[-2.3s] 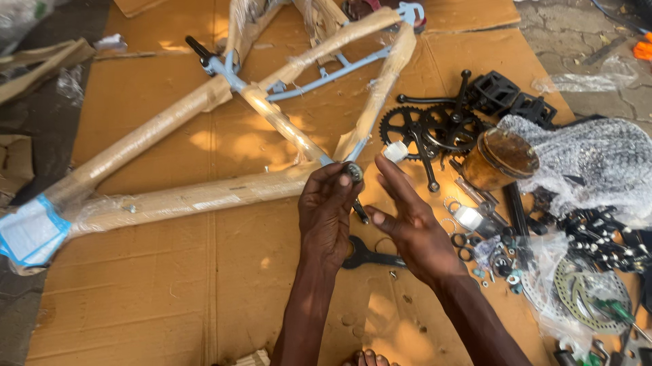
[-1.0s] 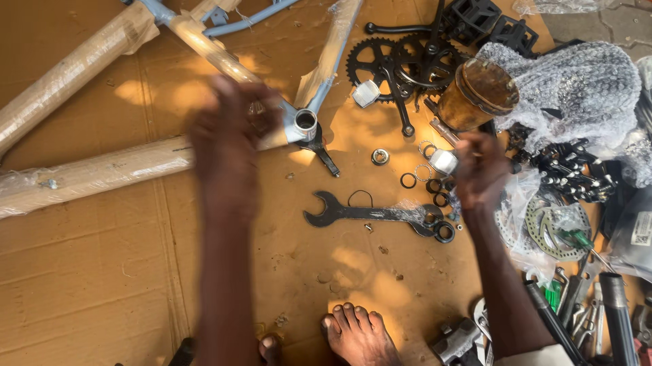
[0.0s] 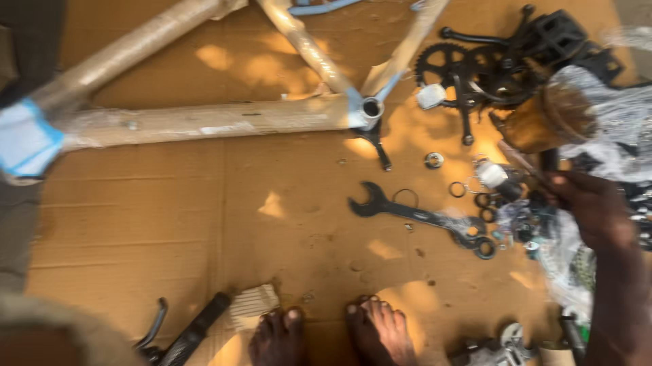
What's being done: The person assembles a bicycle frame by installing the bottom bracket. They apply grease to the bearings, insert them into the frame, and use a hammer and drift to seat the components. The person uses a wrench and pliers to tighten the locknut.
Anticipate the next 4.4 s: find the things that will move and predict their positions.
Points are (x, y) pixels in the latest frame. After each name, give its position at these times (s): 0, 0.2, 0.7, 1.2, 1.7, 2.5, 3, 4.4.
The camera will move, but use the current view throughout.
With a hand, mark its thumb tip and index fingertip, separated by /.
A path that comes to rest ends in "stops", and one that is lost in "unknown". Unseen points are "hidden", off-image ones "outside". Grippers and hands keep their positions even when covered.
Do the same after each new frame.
dark steel bottom bracket spindle: (530, 171) (548, 172) (485, 110) (446, 86) (418, 63) (381, 75) (367, 88) (374, 106)
left hand: (294, 317)/(290, 314) (269, 239)/(255, 229) (358, 138)/(373, 148) (357, 143)/(371, 145) (350, 141)/(377, 144) (352, 137)/(380, 144) (350, 138)/(378, 143) (341, 135)/(379, 143)
right hand: (582, 206)/(559, 179) (573, 196)/(559, 188) (477, 118)/(467, 110) (452, 86)/(481, 37) (420, 69)/(442, 27) (380, 92)/(386, 54) (368, 109)/(367, 75) (429, 120)/(396, 132)

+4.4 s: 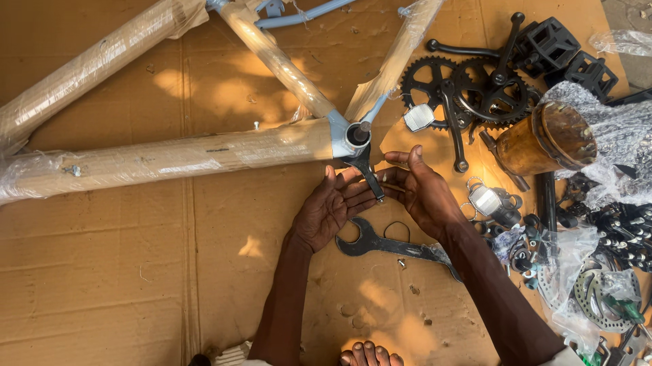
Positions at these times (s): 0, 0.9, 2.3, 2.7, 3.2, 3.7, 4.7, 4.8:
threaded metal bottom bracket cup: (425, 189) (425, 189) (425, 189) (425, 189) (425, 189) (415, 127) (350, 141) (350, 142)
right hand: (421, 147)/(386, 157) (363, 182)/(394, 123) (397, 181)/(397, 146) (380, 180)/(371, 126) (426, 192)/(427, 180) (420, 137)/(427, 120) (363, 154)/(342, 138) (356, 150)/(341, 138)

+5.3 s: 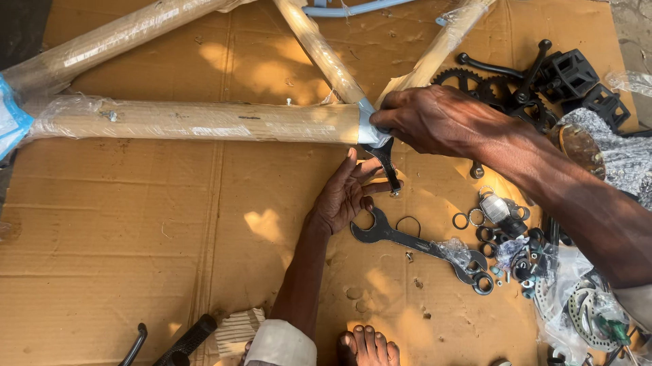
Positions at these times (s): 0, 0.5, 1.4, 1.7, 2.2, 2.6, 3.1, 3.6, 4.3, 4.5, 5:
right hand: (385, 128)/(375, 120) (377, 131)/(399, 121) (378, 145)/(382, 114) (382, 138)/(382, 120) (376, 140)/(397, 124) (378, 138)/(399, 125) (374, 147)/(390, 119) (369, 148)/(393, 114) (366, 131)/(396, 120) (374, 135)/(396, 119) (367, 133)/(393, 115)

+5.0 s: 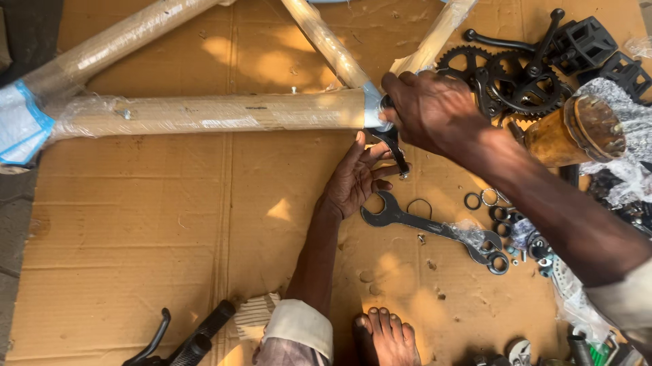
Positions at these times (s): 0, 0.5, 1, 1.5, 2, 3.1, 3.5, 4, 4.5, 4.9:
left hand: (359, 135)/(396, 145) (358, 136)/(396, 147) (357, 134)/(395, 145) (343, 132)/(398, 146) (337, 134)/(396, 148) (332, 135)/(396, 145) (332, 137)/(394, 146) (331, 142)/(380, 154) (326, 140)/(373, 148) (327, 139)/(378, 152)
right hand: (375, 110)/(402, 91) (377, 113)/(398, 87) (373, 115)/(398, 79) (373, 116)/(394, 86) (375, 115)/(406, 96) (375, 113)/(406, 95) (376, 116)/(406, 102) (368, 102)/(390, 107) (359, 112)/(376, 101) (374, 119)/(383, 112)

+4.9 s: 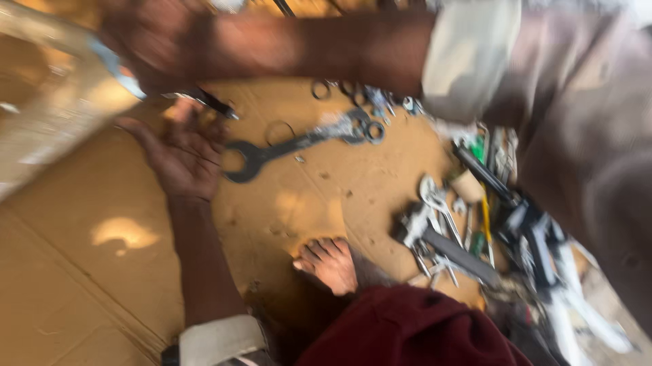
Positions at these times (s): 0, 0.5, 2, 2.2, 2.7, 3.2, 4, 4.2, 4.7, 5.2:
large flat black wrench: (295, 145) (295, 145) (295, 145) (295, 145) (295, 145) (295, 145) (295, 145) (295, 145) (295, 145) (287, 121)
dark dotted cloth rag: hidden hidden (231, 98) (230, 102) (207, 99) (132, 138) (106, 213) stops
steel hammer with black handle: (444, 245) (444, 245) (444, 245) (444, 245) (430, 227) (337, 199) stops
left hand: (123, 126)/(197, 100) (142, 105)/(208, 86) (196, 85)/(199, 83) (189, 72)/(193, 74) (177, 87)/(158, 97) (73, 111)/(85, 123) (172, 104)/(162, 102) (212, 113)/(201, 105) (324, 136)/(332, 121) (272, 120)/(278, 100)
right hand: (138, 75)/(138, 60) (307, 240)/(311, 226) (510, 172)/(506, 162) (525, 207)/(523, 194) (429, 245)/(438, 229) (444, 197)/(445, 197) (493, 145)/(499, 130) (489, 135)/(495, 130) (470, 126)/(476, 125) (362, 162)/(356, 142)

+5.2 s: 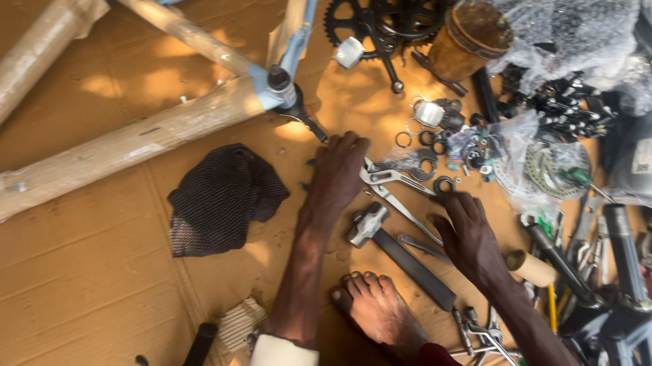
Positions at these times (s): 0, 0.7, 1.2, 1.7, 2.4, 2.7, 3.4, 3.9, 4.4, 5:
large flat black wrench: (375, 167) (351, 176) (271, 170) stops
silver slip-joint pliers: (397, 189) (393, 204) (378, 142) (349, 132) (319, 135) (317, 125) (286, 95) (263, 78) (250, 89) (227, 87)
left hand: (357, 165)/(367, 149) (326, 195)/(334, 175) (357, 127)/(376, 124) (341, 126)/(349, 123) (324, 138)/(331, 142) (325, 126)/(332, 125) (191, 70)/(192, 85) (188, 74)/(186, 103) (182, 73)/(185, 106) (182, 80)/(189, 107)
right hand: (431, 223)/(430, 203) (408, 226)/(413, 211) (410, 165)/(397, 156) (345, 162)/(343, 138) (368, 161)/(356, 155) (351, 160)/(340, 154) (346, 145)/(320, 149) (354, 136)/(320, 146) (308, 157)/(289, 175) (261, 154)/(260, 161)

